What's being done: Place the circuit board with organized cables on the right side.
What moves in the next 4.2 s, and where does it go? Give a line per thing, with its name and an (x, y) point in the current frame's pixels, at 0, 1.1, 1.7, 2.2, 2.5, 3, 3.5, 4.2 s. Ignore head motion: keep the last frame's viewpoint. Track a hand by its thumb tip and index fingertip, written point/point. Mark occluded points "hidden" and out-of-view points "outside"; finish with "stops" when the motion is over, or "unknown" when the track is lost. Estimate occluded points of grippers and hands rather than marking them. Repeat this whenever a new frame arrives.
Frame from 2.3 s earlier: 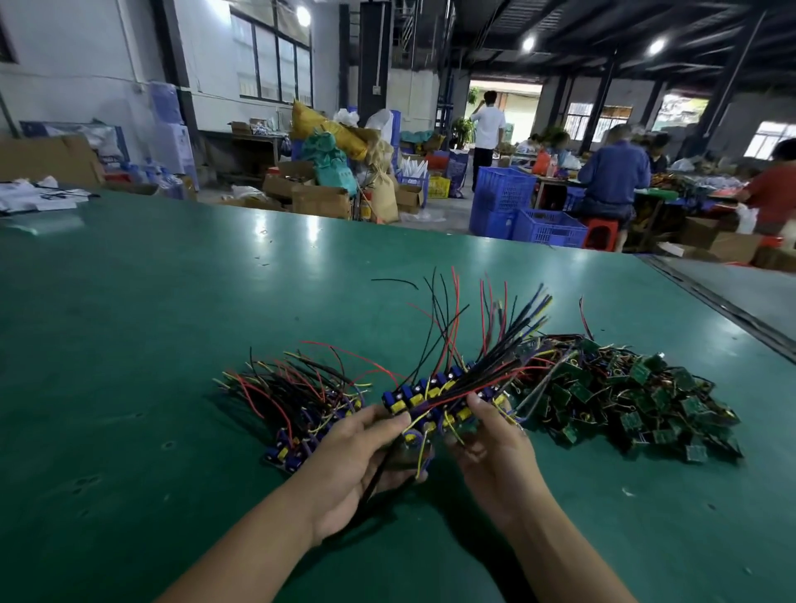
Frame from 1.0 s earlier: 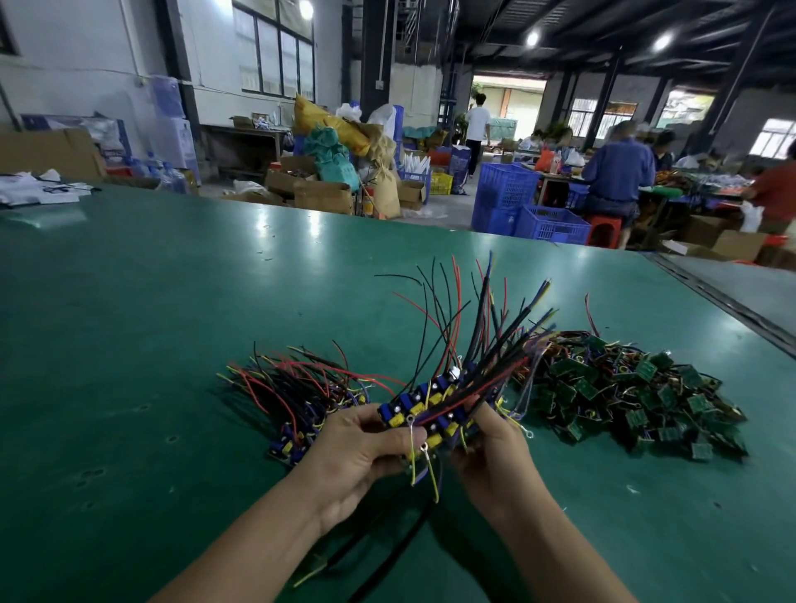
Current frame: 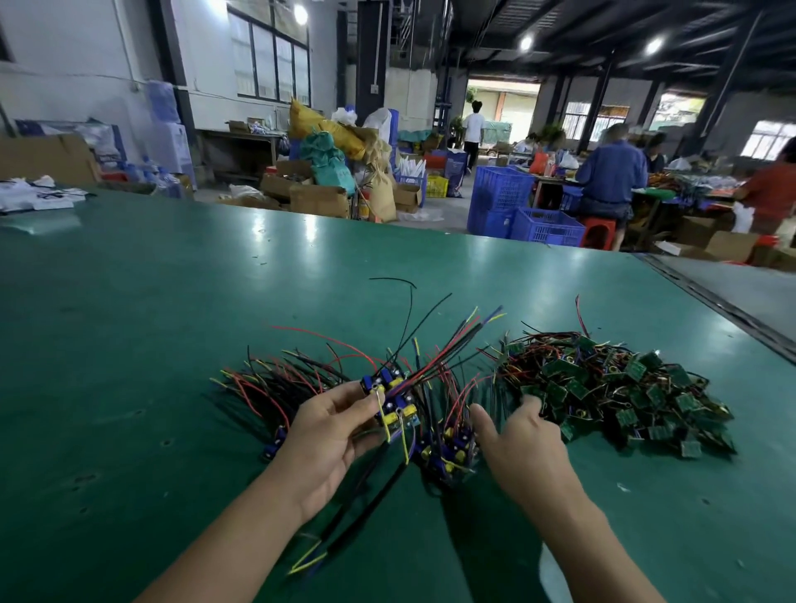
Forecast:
small wired circuit board bundle: (391, 400) (398, 456) (399, 453) (407, 455) (422, 457) (433, 440) (423, 448) (409, 437)
small wired circuit board bundle: hidden hidden hidden hidden (358, 425) (386, 466) stops
left hand: (382, 400)/(388, 394) (410, 400)/(394, 439) (398, 402)/(424, 433) (396, 404)/(425, 436) (358, 392)/(349, 435) (403, 420)/(349, 439) (418, 425)/(411, 443) (422, 417)/(396, 434)
right hand: (477, 402)/(518, 405) (400, 429)/(394, 491) (401, 423)/(401, 492) (405, 416)/(402, 491) (419, 409)/(399, 480) (459, 399)/(409, 453) (439, 409)/(406, 458) (420, 412)/(421, 434)

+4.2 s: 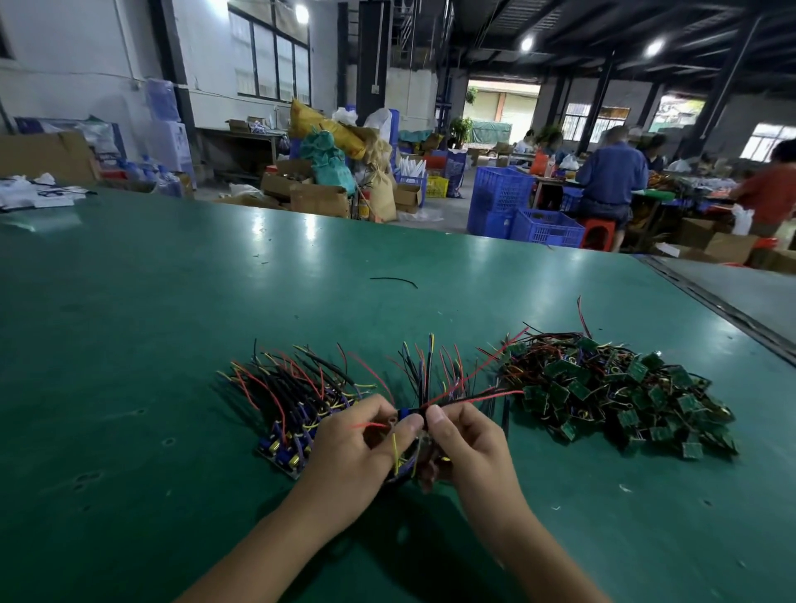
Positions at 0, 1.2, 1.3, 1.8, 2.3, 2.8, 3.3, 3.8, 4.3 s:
small wired circuit board bundle: (413, 438) (419, 442) (419, 433) (417, 417) (424, 430) (415, 413) (403, 410) (424, 407) (465, 397)
left hand: (426, 417)/(400, 435) (416, 437)/(418, 418) (410, 427)/(410, 408) (391, 418)/(406, 398) (395, 405)/(414, 393) (397, 441)/(405, 390) (396, 424)/(402, 358) (408, 403)/(400, 355) (453, 436)/(451, 432)
right hand: (424, 413)/(424, 435) (431, 431)/(429, 423) (426, 434)/(421, 399) (425, 418)/(412, 386) (459, 389)/(419, 409) (425, 420)/(454, 371) (391, 434)/(391, 385) (393, 434)/(416, 372) (456, 390)/(456, 411)

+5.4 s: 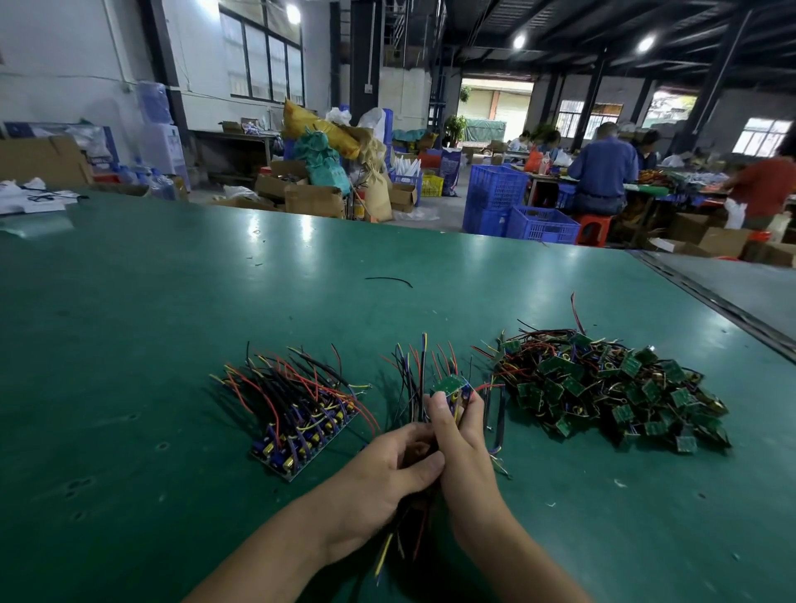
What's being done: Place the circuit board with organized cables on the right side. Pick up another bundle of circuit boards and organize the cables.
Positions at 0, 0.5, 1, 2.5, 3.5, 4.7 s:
small wired circuit board bundle: (450, 402) (441, 406) (436, 444) (627, 348) (643, 365) (643, 365)
small wired circuit board bundle: (391, 464) (391, 464) (391, 464) (391, 464) (391, 464) (430, 445)
left hand: (448, 457)/(461, 432) (425, 454)/(452, 437) (401, 465)/(428, 453) (326, 406)/(360, 370) (384, 448)/(376, 437) (418, 455)/(429, 434)
right hand: (425, 395)/(436, 399) (421, 415)/(427, 389) (412, 447)/(417, 437) (620, 333)/(624, 335) (420, 472)/(422, 502) (423, 450)/(430, 451)

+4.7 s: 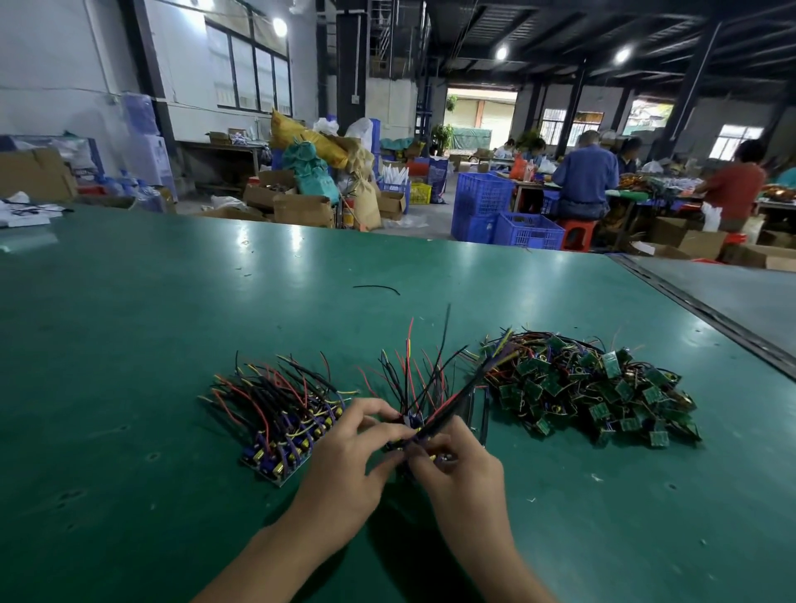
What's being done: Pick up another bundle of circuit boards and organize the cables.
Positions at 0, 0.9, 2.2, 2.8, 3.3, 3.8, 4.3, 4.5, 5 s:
small wired circuit board bundle: (412, 444) (416, 426) (407, 446) (418, 445) (416, 457) (404, 454) (401, 456) (384, 461) (363, 464)
left hand: (402, 456)/(413, 435) (401, 444)/(388, 444) (399, 437)/(411, 442) (409, 451)/(401, 399) (411, 432)/(418, 446) (437, 496)/(422, 438) (428, 440)/(428, 437) (389, 412)/(399, 431) (351, 393)/(392, 408)
right hand: (407, 451)/(413, 451) (427, 448)/(429, 417) (416, 444)/(410, 442) (430, 437)/(460, 385) (442, 422)/(431, 424) (398, 453)/(389, 410) (434, 409)/(397, 397) (392, 437)/(372, 435) (345, 491)/(351, 443)

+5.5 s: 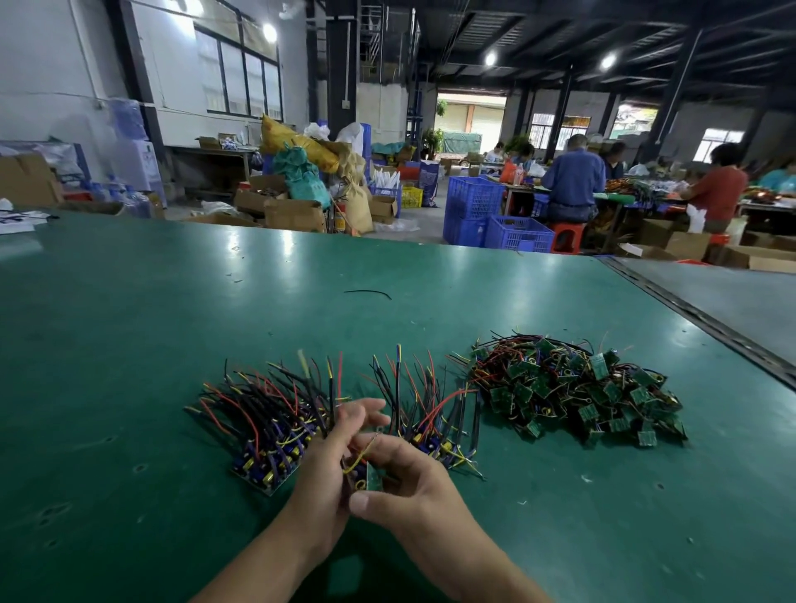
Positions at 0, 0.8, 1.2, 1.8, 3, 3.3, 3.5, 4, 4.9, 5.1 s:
small wired circuit board bundle: (361, 470) (378, 463) (509, 355) (579, 349) (592, 346) stops
larger wired circuit board bundle: (432, 441) (432, 441) (432, 441) (432, 441) (416, 425) (410, 394) (407, 402) (418, 449) hidden hidden
left hand: (361, 411)/(390, 411) (366, 406)/(379, 435) (377, 419)/(374, 414) (380, 434)/(370, 435) (376, 417)/(365, 414) (356, 403)/(352, 401) (352, 404)/(353, 403) (367, 415)/(387, 419) unknown
right hand: (344, 504)/(343, 443) (366, 472)/(362, 454) (505, 347)/(505, 341) (570, 349)/(578, 328) (426, 457)/(414, 437) (432, 445)/(419, 438) (441, 438)/(426, 418) (433, 458)/(424, 433) unknown

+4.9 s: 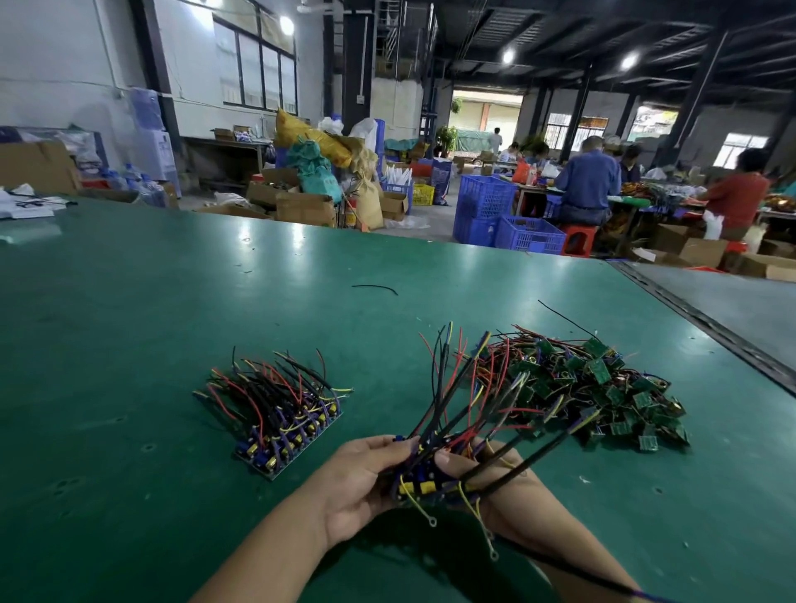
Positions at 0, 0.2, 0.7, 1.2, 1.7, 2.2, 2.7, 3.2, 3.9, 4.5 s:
larger wired circuit board bundle: hidden hidden hidden hidden (376, 399) (429, 451) (432, 456) (430, 457) (428, 458) (369, 448)

